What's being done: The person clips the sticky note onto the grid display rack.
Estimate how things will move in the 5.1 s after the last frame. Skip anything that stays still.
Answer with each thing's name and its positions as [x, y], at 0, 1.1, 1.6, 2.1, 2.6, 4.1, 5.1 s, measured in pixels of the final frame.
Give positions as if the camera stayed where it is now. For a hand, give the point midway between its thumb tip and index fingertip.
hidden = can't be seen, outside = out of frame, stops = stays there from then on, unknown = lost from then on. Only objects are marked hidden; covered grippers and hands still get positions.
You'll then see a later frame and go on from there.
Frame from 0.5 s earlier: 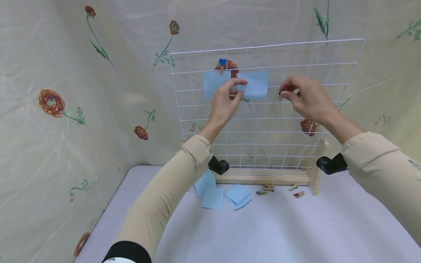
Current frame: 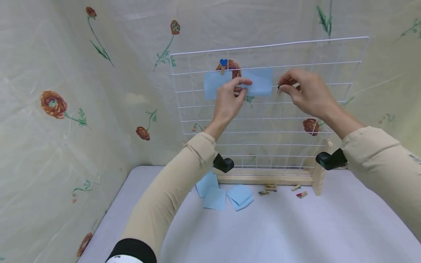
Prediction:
wooden clip with green heart: [279, 90] [271, 68] [270, 65] [267, 65] [262, 66] [259, 66] [259, 62]
right hand: [283, 90] [277, 69] [276, 66] [271, 65] [267, 65] [265, 65] [269, 68]

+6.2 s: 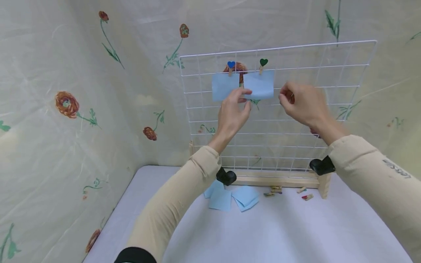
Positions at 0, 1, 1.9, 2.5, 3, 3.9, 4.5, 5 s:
left hand: [256, 100] [248, 124] [239, 146] [229, 169] [225, 182] [226, 189] [228, 191] [231, 194]
right hand: [284, 99] [304, 140] [300, 161] [303, 177] [304, 187] [306, 196] stops

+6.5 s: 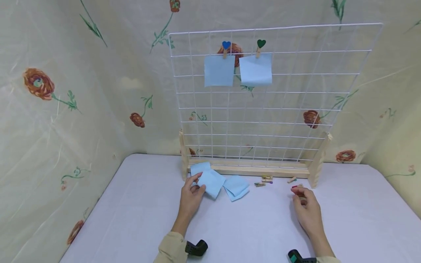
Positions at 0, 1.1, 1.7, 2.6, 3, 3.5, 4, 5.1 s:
light blue sticky note: [211, 183] [213, 184] [214, 186] [215, 184] [220, 177] [239, 161] [248, 150] [262, 137]
wooden clip with red heart: [297, 188] [300, 187] [298, 188] [297, 194] [298, 196] [291, 196] [290, 185] [287, 170]
left hand: [212, 177] [216, 181] [216, 181] [216, 179] [222, 172] [239, 156] [247, 147] [260, 136]
right hand: [296, 188] [299, 180] [297, 183] [291, 186] [291, 188] [290, 185] [289, 181] [292, 166]

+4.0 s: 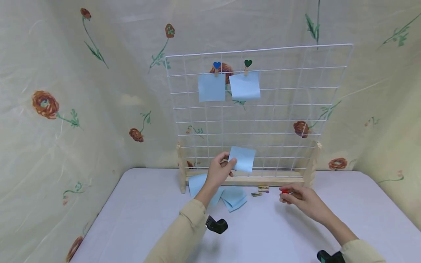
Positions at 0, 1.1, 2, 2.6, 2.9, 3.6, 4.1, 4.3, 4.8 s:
light blue sticky note: [242, 159] [255, 146] [259, 133] [266, 124] [272, 119] [282, 111] [283, 106] [282, 103] [286, 98]
wooden clip with red heart: [285, 192] [280, 178] [292, 151] [298, 135] [298, 129] [298, 111] [304, 95] [301, 95] [301, 85]
left hand: [242, 156] [253, 145] [257, 132] [264, 125] [269, 122] [277, 113] [276, 108] [276, 105] [279, 99]
right hand: [284, 189] [285, 173] [296, 149] [302, 135] [304, 127] [306, 109] [309, 95] [308, 94] [306, 83]

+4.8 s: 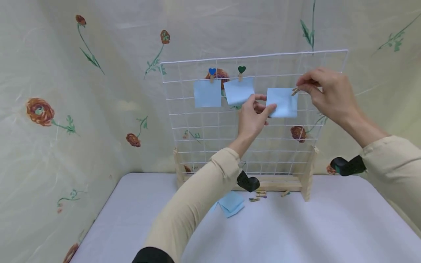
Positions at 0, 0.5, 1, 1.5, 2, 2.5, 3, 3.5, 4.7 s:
light blue sticky note: [282, 102] [286, 99] [284, 96] [284, 93] [283, 92] [283, 91] [283, 91] [284, 93] [284, 89]
wooden clip with red heart: [296, 91] [298, 84] [297, 80] [295, 77] [293, 76] [289, 75] [285, 76] [284, 75] [286, 72]
left hand: [275, 103] [278, 96] [278, 99] [277, 97] [276, 95] [276, 94] [276, 95] [280, 104] [224, 188]
right hand: [302, 88] [305, 82] [303, 79] [300, 76] [298, 74] [292, 73] [288, 74] [288, 74] [277, 190]

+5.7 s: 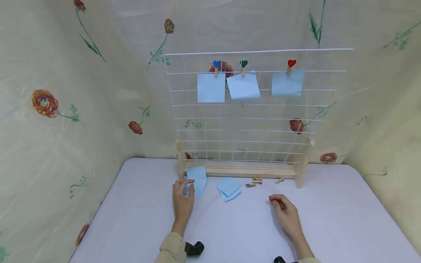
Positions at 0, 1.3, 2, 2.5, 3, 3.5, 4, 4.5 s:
light blue sticky note: [197, 186] [197, 186] [198, 186] [198, 191] [200, 189] [199, 187] [196, 188] [195, 175]
wooden clip with teal heart: [280, 180] [280, 180] [278, 179] [276, 178] [278, 181] [274, 188] [276, 195] [276, 197]
left hand: [203, 179] [201, 183] [202, 185] [200, 187] [205, 187] [205, 187] [203, 184] [203, 174]
right hand: [275, 193] [279, 185] [277, 180] [280, 179] [282, 180] [277, 185] [276, 188] [276, 188]

